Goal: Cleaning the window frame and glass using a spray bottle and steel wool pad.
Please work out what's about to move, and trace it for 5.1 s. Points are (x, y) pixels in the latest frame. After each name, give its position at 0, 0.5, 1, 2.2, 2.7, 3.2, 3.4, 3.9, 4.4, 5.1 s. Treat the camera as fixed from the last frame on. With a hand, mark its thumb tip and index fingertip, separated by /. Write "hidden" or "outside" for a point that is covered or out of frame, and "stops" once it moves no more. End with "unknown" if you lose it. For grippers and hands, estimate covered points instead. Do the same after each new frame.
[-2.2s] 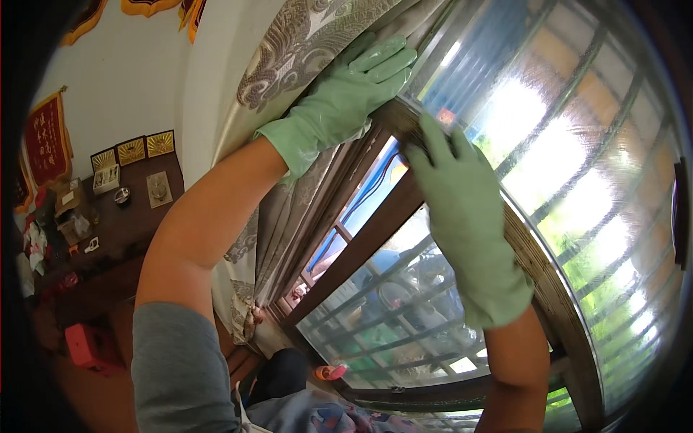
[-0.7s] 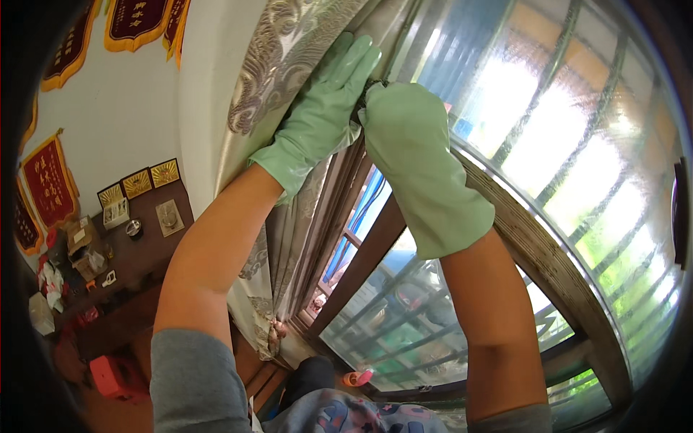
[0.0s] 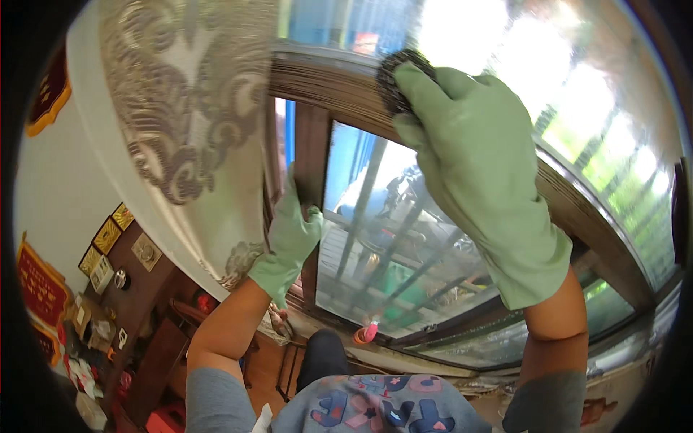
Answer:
steel wool pad: (406, 81) (392, 75) hidden hidden (443, 96) (284, 66) (256, 73) (301, 78) (384, 95) (596, 200)
brown-framed sliding window sash: (401, 244) (457, 275) (484, 309) (474, 316) stops
beige patterned curtain: (184, 114) (184, 114) (184, 114) (113, 112) (131, 81) (144, 77) (144, 80) (139, 81) (121, 73) (118, 64)
left hand: (312, 210)/(291, 166) (414, 257)/(395, 206) (471, 296)/(474, 252) (228, 45)/(233, 15) (228, 82)/(247, 11) (247, 91)/(234, 13) (255, 89)/(236, 15) (246, 91)/(231, 12) (237, 95)/(248, 43) (216, 75)/(229, 48)
right hand: (421, 120)/(413, 78) (412, 118)/(401, 80) (427, 163)/(413, 127) (418, 203)/(411, 174) (439, 137)/(444, 94) (309, 93)/(297, 73) (279, 93)/(266, 78) (322, 107)/(306, 84) (393, 138)/(382, 99) (581, 211)/(598, 196)

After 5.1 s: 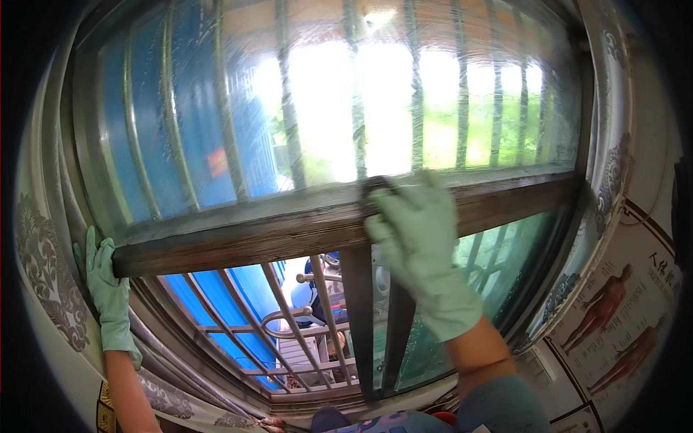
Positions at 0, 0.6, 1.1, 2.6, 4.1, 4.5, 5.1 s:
steel wool pad: (379, 198) (412, 216) (428, 219) (478, 180) (576, 180) (550, 183) (508, 201)
beige patterned curtain: (52, 271) (55, 273) (53, 270) hidden hidden (69, 265) (61, 275)
right hand: (370, 218)/(379, 193) (415, 241)/(408, 217) (427, 229)/(417, 210) (473, 193)/(477, 179) (572, 181)/(577, 179) (539, 192)/(553, 174) (489, 214)/(503, 192)

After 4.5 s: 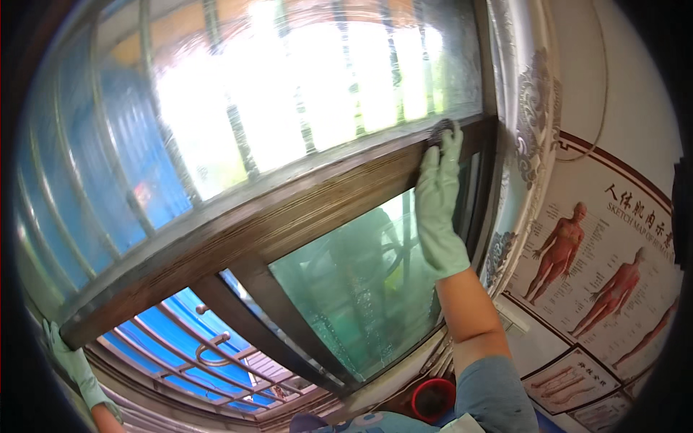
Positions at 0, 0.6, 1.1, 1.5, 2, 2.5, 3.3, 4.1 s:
steel wool pad: (441, 135) (379, 174) (332, 202) (323, 207) (179, 265) (119, 222) (67, 307) (57, 303)
left hand: (63, 334)/(50, 322) (59, 338)/(47, 322) (61, 334)/(51, 322) (63, 330)/(53, 318) (64, 326)/(56, 320) (69, 335)/(59, 320) (78, 333)/(44, 306) (76, 337)/(49, 311)
right hand: (428, 150)/(443, 123) (361, 195)/(368, 166) (323, 222)/(321, 186) (315, 228)/(297, 213) (204, 281)/(181, 273) (140, 207)/(119, 216) (74, 307)/(70, 307) (59, 301)/(54, 300)

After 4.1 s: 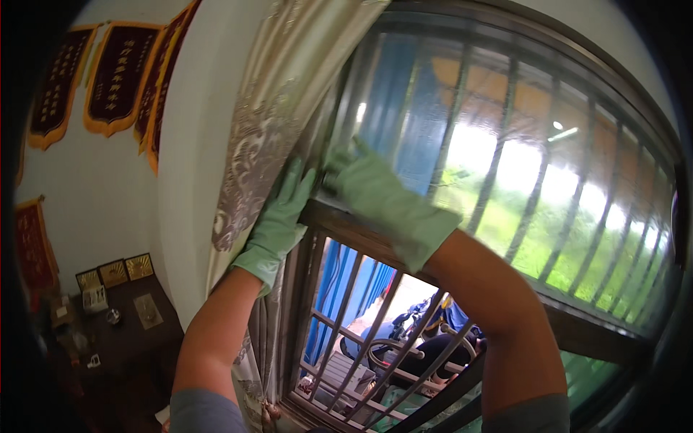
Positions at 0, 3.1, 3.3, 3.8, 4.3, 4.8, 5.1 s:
steel wool pad: (330, 181) hidden hidden (639, 323) hidden (675, 197) (653, 257)
beige patterned curtain: (254, 162) hidden hidden (210, 179) (232, 170) (229, 179) (229, 173)

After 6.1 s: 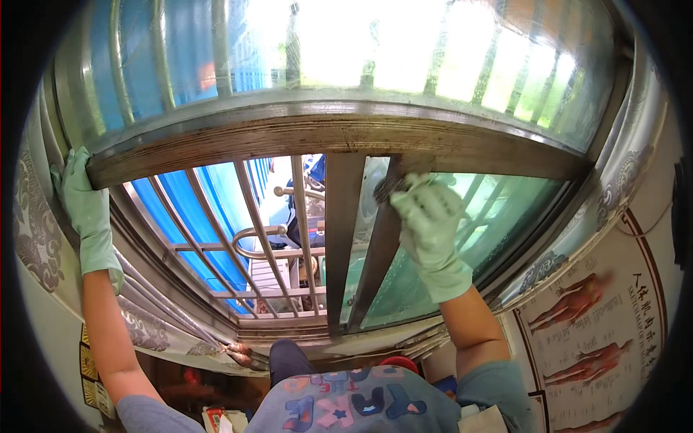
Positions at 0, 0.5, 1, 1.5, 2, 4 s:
steel wool pad: (391, 193) (366, 247) (367, 272) (362, 274) (400, 188) (578, 183)
beige patterned curtain: (38, 222) (43, 243) (85, 287) (133, 321) (41, 243) (135, 311)
right hand: (401, 201)/(395, 200) (381, 259)/(369, 243) (376, 284)/(370, 272) (371, 287)/(372, 278) (407, 213)/(399, 196) (567, 183)/(569, 175)

